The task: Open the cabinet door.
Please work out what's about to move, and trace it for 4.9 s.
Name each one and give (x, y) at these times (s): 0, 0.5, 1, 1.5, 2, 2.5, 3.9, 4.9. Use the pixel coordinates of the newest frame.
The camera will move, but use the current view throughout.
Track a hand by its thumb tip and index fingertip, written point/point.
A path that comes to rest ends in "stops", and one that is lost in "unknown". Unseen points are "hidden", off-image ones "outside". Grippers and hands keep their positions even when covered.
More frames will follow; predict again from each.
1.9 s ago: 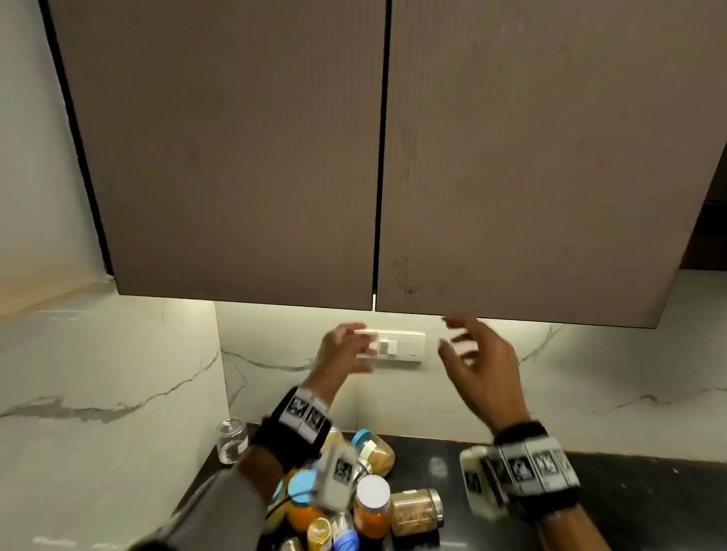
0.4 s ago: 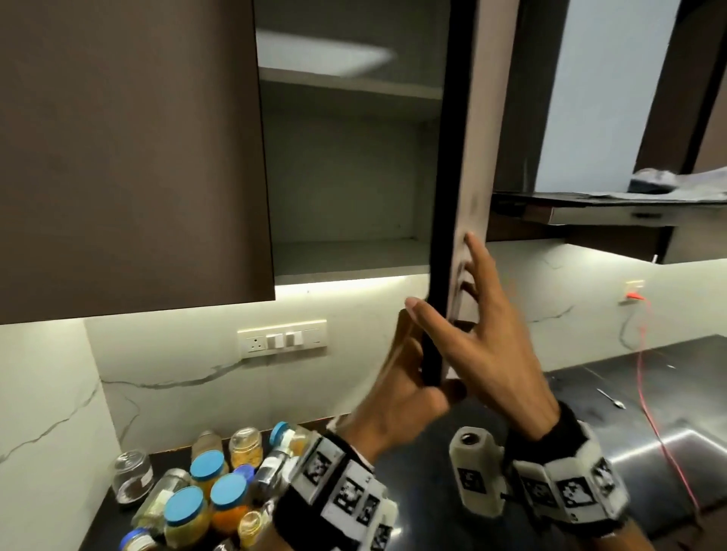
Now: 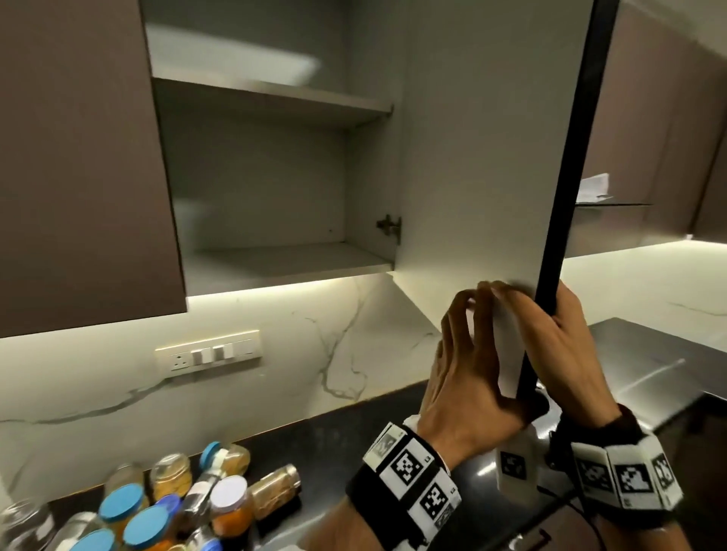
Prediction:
brown cabinet door: (500, 170) (566, 151) (561, 147) (561, 147) hidden hidden hidden hidden
brown cabinet door: (80, 165) (80, 165) (80, 165) (80, 165) outside outside outside outside
left hand: (547, 397)/(486, 283) (622, 359)/(566, 268) (562, 376)/(533, 298) (277, 332)/(257, 307) (157, 268)/(108, 234) (145, 304)/(81, 254) unknown
right hand: (498, 286)/(487, 288) (595, 283)/(594, 266) (593, 323)/(639, 280) (282, 320)/(271, 323) (139, 250)/(152, 242) (140, 272)/(132, 270) unknown

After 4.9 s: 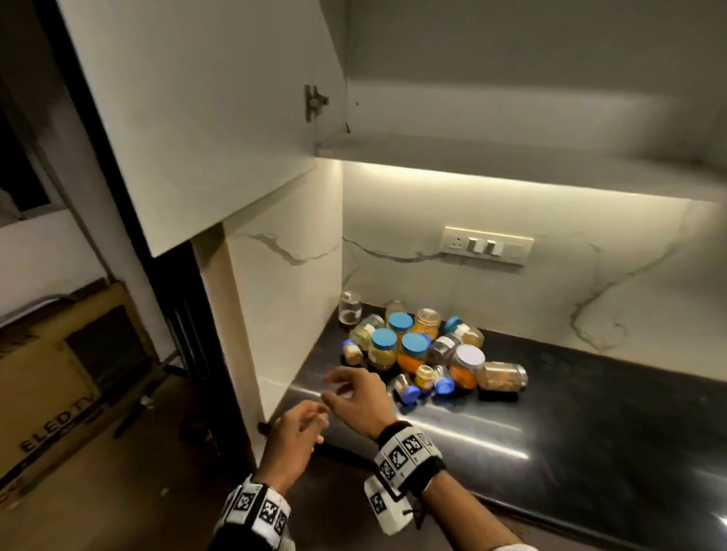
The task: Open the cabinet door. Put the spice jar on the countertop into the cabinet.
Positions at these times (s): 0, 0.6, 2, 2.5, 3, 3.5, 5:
blue-lidded jar of tan powder: (383, 349) (383, 349) (387, 340) (400, 225) (405, 110) (398, 90) (359, 114)
blue-lidded jar of orange powder: (413, 352) (413, 352) (412, 340) (432, 254) (456, 123) (441, 93) (390, 110)
left hand: (323, 419)/(331, 417) (382, 355)/(388, 349) (394, 343)/(381, 323) (406, 226)/(396, 204) (423, 86)/(418, 75) (403, 81)/(407, 62) (358, 104)/(364, 89)
right hand: (321, 393)/(320, 383) (425, 344)/(422, 342) (407, 337)/(407, 319) (422, 215)/(435, 230) (435, 75)/(456, 95) (426, 60)/(440, 64) (391, 91)/(389, 86)

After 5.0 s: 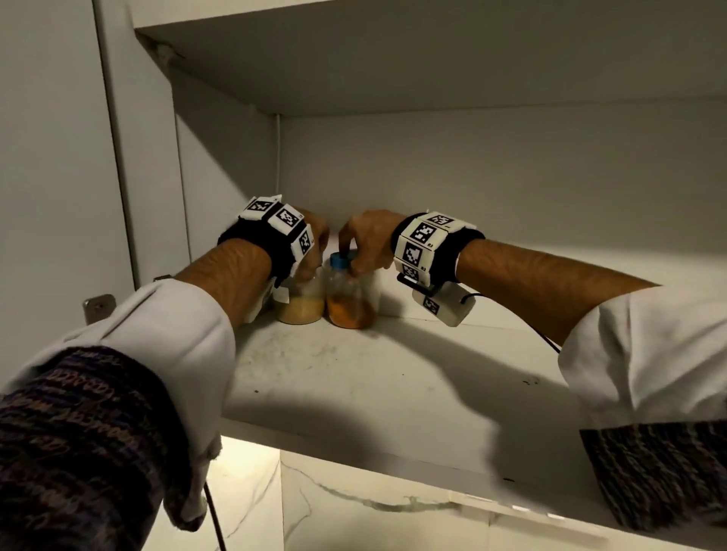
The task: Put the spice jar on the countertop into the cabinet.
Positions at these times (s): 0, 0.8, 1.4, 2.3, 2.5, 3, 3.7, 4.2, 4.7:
blue-lidded jar of orange powder: (351, 292) (340, 290) (357, 310) stops
blue-lidded jar of yellow powder: outside outside outside outside outside outside outside outside (278, 325)
white-lidded jar of red powder: outside outside outside outside outside outside outside outside (498, 385)
left hand: (298, 282)/(312, 255) (316, 279)/(307, 256) (389, 459)/(392, 515) outside outside outside outside outside (374, 172)/(256, 233)
right hand: (350, 265)/(347, 255) (343, 282)/(343, 251) outside outside outside outside outside outside (451, 198)/(496, 292)

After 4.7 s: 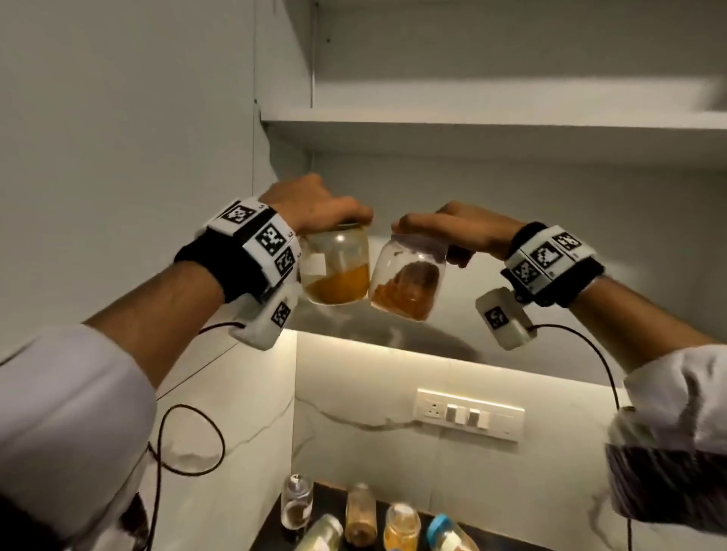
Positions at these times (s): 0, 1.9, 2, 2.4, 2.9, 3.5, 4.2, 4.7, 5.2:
blue-lidded jar of yellow powder: (335, 264) hidden (296, 281) (296, 280) (295, 283) (295, 283) hidden hidden hidden
white-lidded jar of red powder: (409, 276) (346, 280) (339, 278) (334, 279) (340, 286) (340, 286) hidden hidden hidden
blue-lidded jar of brown powder: (450, 535) (450, 535) (450, 535) (450, 535) (450, 535) (450, 535) (451, 533) (507, 542) (518, 549)
right hand: (398, 220)/(420, 256) (343, 267)/(344, 259) (336, 265)/(339, 260) (330, 267)/(335, 254) (371, 315)/(373, 320) outside (434, 546)/(449, 526) (493, 548)/(505, 525) outside/(517, 532)

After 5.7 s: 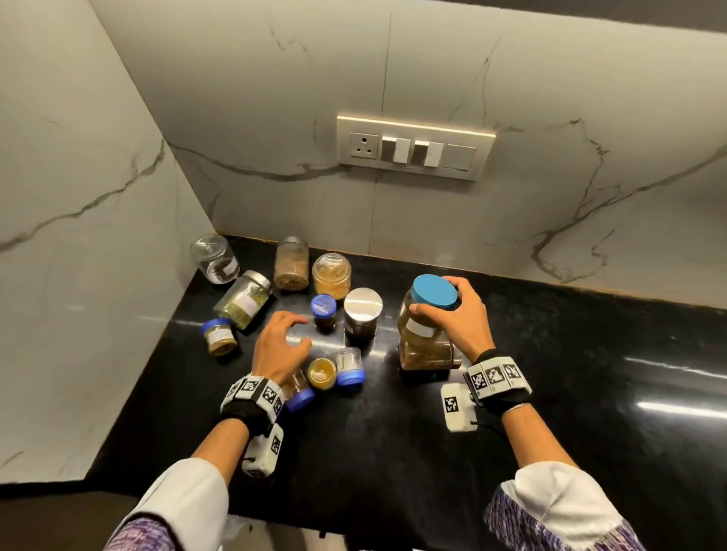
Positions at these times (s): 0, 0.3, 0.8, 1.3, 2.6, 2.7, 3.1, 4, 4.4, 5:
blue-lidded jar of brown powder: (426, 309) (406, 327) (360, 332) (352, 365) (431, 430) (439, 429) (397, 393) (288, 345) (276, 329) (305, 277)
small blue-capped jar of brown spice: (298, 392) (298, 392) (298, 392) (299, 393) (276, 389) stops
left hand: (304, 342)/(308, 322) (281, 350)/(277, 359) (302, 358)/(305, 327) (306, 423)/(290, 363) (323, 367)/(322, 363) (337, 361)/(334, 370) (357, 370)/(354, 349) (269, 329)/(311, 329) (262, 300)/(258, 286) (238, 260)/(234, 234)
right hand: (415, 306)/(439, 281) (405, 313)/(426, 292) (382, 301)/(366, 295) (394, 327)/(390, 329) (453, 396)/(455, 393) (456, 396)/(460, 392) (414, 360)/(412, 352) (332, 302)/(318, 308) (326, 285)/(319, 284) (346, 276)/(356, 258)

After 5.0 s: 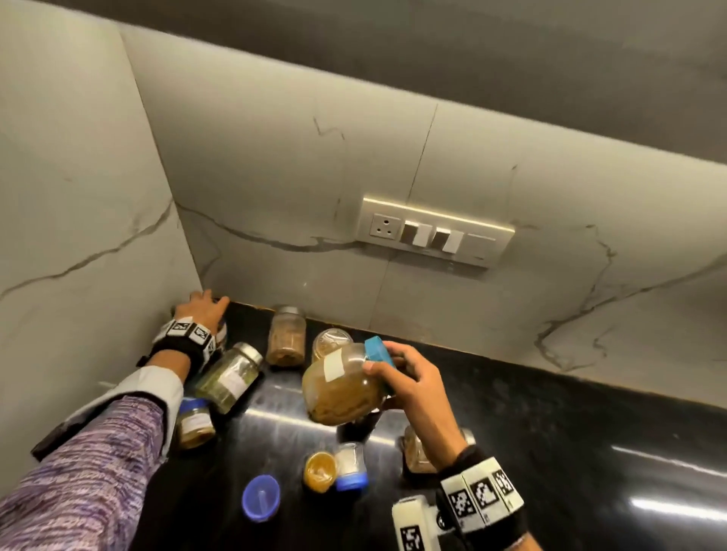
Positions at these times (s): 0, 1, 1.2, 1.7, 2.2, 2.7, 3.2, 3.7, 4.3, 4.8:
blue-lidded jar of brown powder: (345, 382) (275, 388) (277, 420) (245, 374) outside outside outside outside outside outside
clear glass jar with steel lid: (209, 326) outside outside outside hidden outside hidden hidden outside outside
left hand: (225, 327)/(224, 298) outside outside outside unknown
right hand: (372, 367)/(375, 342) (309, 437)/(289, 336) (309, 539)/(284, 378) unknown

